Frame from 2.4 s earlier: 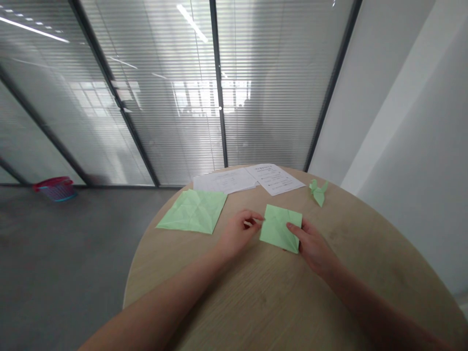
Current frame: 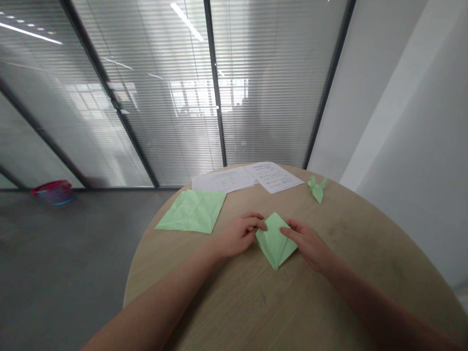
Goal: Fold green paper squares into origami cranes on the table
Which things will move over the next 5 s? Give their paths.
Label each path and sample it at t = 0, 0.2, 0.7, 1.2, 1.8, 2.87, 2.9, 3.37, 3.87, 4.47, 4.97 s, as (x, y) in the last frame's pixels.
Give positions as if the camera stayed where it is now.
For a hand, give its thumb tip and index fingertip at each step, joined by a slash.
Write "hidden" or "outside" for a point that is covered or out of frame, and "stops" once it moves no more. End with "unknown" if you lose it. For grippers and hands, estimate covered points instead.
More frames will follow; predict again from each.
folded green origami paper: (276, 240) (276, 241) (270, 245) (272, 242) (273, 241) (281, 228) (281, 227) (287, 221) stops
left hand: (255, 233)/(267, 235) (263, 237)/(266, 238) (264, 231)/(266, 216) (267, 227)/(266, 220) (269, 230)/(265, 238) (276, 246)/(268, 256) (276, 246)/(268, 256) (274, 235)/(271, 247) (273, 231)/(269, 240) (271, 231)/(266, 236) (268, 228)/(265, 226)
right hand: (278, 229)/(277, 230) (277, 231)/(277, 233) (271, 235)/(268, 237) (272, 234)/(268, 236) (274, 230)/(268, 230) (287, 219)/(283, 224) (287, 219)/(283, 224) (292, 214)/(285, 215) (293, 213)/(285, 214) (283, 221)/(281, 219) (281, 222)/(278, 219)

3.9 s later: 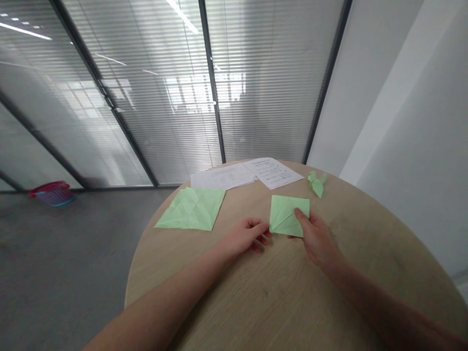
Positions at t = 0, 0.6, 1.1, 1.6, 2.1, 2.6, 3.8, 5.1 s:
folded green origami paper: (288, 215) (286, 215) (287, 216) (280, 221) (280, 247) (286, 250) (301, 264) (302, 264)
left hand: (274, 226)/(269, 236) (271, 227)/(267, 232) (268, 224)/(266, 222) (262, 219)/(263, 217) (259, 234)/(266, 231) (276, 260)/(276, 257) (300, 285)/(299, 265) (299, 291)/(298, 266)
right hand: (294, 209)/(285, 210) (284, 217)/(282, 214) (282, 218)/(279, 215) (286, 214)/(285, 203) (280, 238)/(278, 228) (284, 238)/(278, 240) (299, 248)/(288, 251) (302, 252)/(288, 254)

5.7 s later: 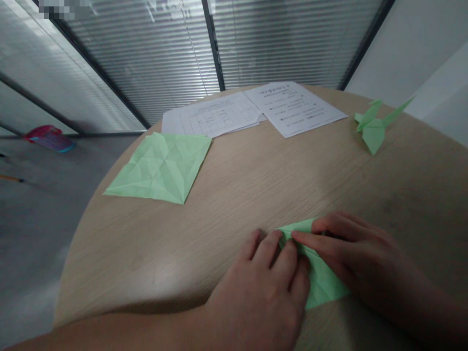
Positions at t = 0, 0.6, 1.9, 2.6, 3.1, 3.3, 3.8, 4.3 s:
folded green origami paper: (314, 263) (313, 265) (313, 261) (307, 246) (306, 234) (305, 233) (301, 232) (297, 231)
left hand: (308, 296)/(308, 257) (306, 297)/(304, 259) (302, 298)/(303, 260) (324, 331)/(315, 275) (308, 317)/(304, 271) (307, 319)/(302, 274) (307, 320)/(302, 280) (311, 325)/(310, 269)

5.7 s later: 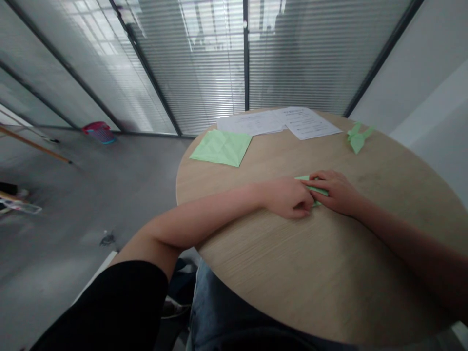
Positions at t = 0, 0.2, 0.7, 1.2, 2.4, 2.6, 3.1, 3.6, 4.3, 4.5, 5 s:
folded green origami paper: (311, 190) (312, 191) (308, 192) (300, 185) (288, 181) (288, 179) (291, 181) (290, 180) (294, 181) (294, 181) (292, 187)
left hand: (307, 216)/(299, 217) (310, 221)/(298, 221) (296, 157)/(297, 170) unknown
right hand: (310, 190)/(298, 184) (310, 191)/(298, 184) (309, 191)/(300, 187) (300, 185)/(298, 172) (297, 179)/(298, 176) (298, 178)/(301, 177) (295, 173)/(295, 169) (301, 169)/(294, 167) (307, 171)/(295, 170) (303, 168)/(296, 173) (298, 173)/(303, 185)

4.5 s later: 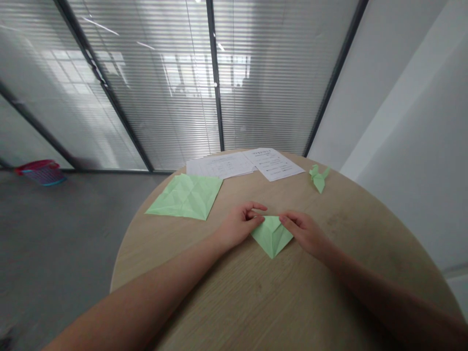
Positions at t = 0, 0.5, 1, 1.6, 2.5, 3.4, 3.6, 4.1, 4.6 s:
folded green origami paper: (272, 234) (271, 243) (273, 238) (273, 233) (274, 235) (270, 230) (275, 236) (272, 230) (267, 225)
left hand: (266, 220)/(268, 212) (268, 224)/(260, 233) (266, 219)/(256, 228) (263, 215)/(257, 223) (264, 216)/(259, 226) (256, 210)/(256, 216) (259, 215)/(262, 211) (262, 217)/(264, 214) (254, 212)/(258, 213)
right hand: (279, 218)/(274, 223) (276, 225)/(282, 238) (281, 220)/(286, 233) (280, 218)/(282, 229) (281, 220)/(285, 232) (282, 217)/(283, 228) stops

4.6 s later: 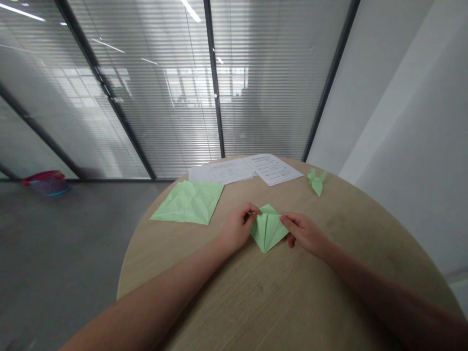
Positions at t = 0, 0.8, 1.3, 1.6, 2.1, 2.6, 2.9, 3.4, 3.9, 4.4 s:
left hand: (254, 216)/(259, 217) (261, 225)/(258, 223) (262, 226)/(261, 222) (259, 227)/(262, 221) (256, 232)/(267, 214) (259, 235)/(272, 214) (260, 235)/(271, 214) (254, 232)/(268, 211) (249, 229)/(265, 209) (264, 226)/(272, 218)
right hand: (277, 219)/(281, 231) (278, 218)/(272, 220) (279, 217)/(272, 217) (279, 217)/(271, 214) (277, 222)/(279, 197) (275, 227)/(274, 202) (275, 228)/(274, 201) (282, 231)/(271, 206) (284, 224)/(272, 214) (278, 222)/(276, 218)

